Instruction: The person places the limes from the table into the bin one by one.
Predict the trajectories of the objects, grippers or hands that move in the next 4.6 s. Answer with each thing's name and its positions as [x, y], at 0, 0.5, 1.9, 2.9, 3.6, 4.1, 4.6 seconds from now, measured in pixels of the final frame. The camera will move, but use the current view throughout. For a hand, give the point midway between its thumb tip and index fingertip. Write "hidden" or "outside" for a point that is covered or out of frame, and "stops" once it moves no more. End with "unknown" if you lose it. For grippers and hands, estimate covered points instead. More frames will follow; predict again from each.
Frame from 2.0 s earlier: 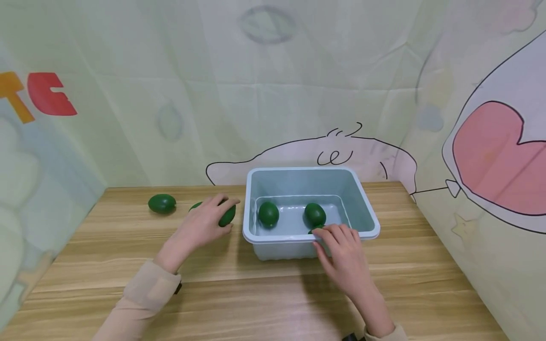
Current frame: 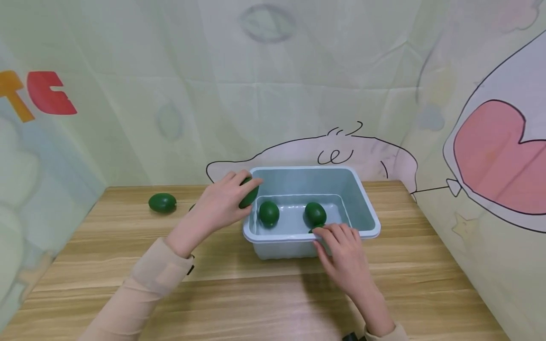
green lime: [247, 192] [254, 190] [282, 204] [285, 211] [284, 210] [285, 209] [284, 232]
left hand: [247, 193] [255, 192] [281, 208] [282, 216] [280, 214] [282, 213] [281, 210]

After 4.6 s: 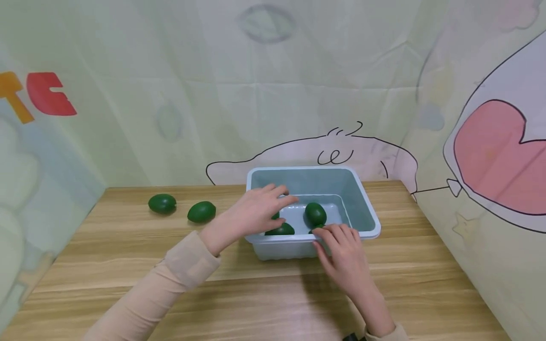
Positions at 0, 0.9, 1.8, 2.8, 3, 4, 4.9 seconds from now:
left hand: [281, 210] [278, 211] [267, 214] [249, 206] [245, 204] [237, 200] [225, 202]

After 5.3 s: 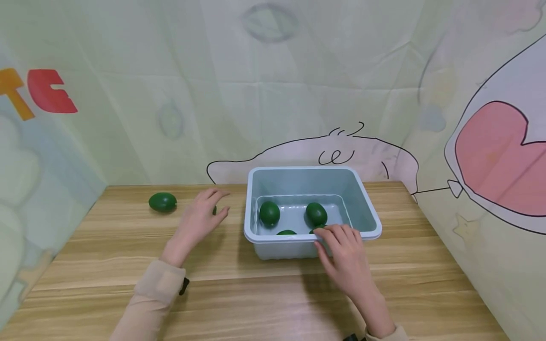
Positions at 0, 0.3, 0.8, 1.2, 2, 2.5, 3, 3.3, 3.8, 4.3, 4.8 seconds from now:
green lime: [205, 211] [205, 211] [205, 211] [205, 211] [206, 211] [207, 213] [207, 215] [209, 214] [212, 214] [216, 215] [221, 216]
left hand: [220, 200] [216, 199] [212, 200] [209, 201] [207, 209] [208, 211] [208, 212] [210, 213] [214, 212] [219, 213] [224, 213]

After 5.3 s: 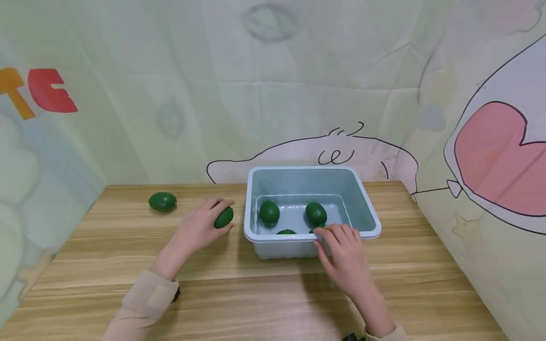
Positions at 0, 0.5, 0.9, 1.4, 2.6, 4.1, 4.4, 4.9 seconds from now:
green lime: [222, 217] [223, 217] [227, 213] [235, 204] [272, 194] [290, 187] [290, 195] [298, 221]
left hand: [225, 213] [227, 213] [230, 209] [239, 202] [273, 195] [288, 190] stops

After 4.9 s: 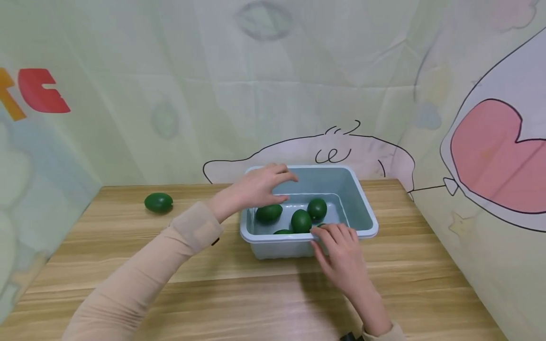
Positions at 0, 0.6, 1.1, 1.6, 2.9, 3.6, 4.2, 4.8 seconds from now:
left hand: [283, 191] [276, 190] [270, 193] [265, 195] [230, 186] [211, 191] [191, 195] [177, 196]

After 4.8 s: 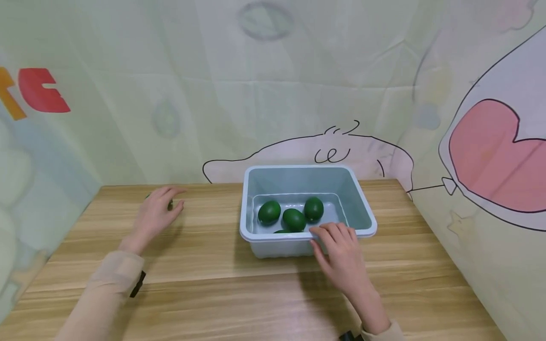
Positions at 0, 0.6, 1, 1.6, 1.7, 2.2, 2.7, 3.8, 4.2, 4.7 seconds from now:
green lime: [159, 202] [160, 200] [160, 200] [161, 201] [161, 202] [163, 206] [165, 210] [188, 212] [191, 216] [196, 218]
left hand: [176, 195] [166, 195] [164, 194] [163, 198] [163, 199] [163, 203] [166, 206] [188, 210] [191, 213] [196, 215]

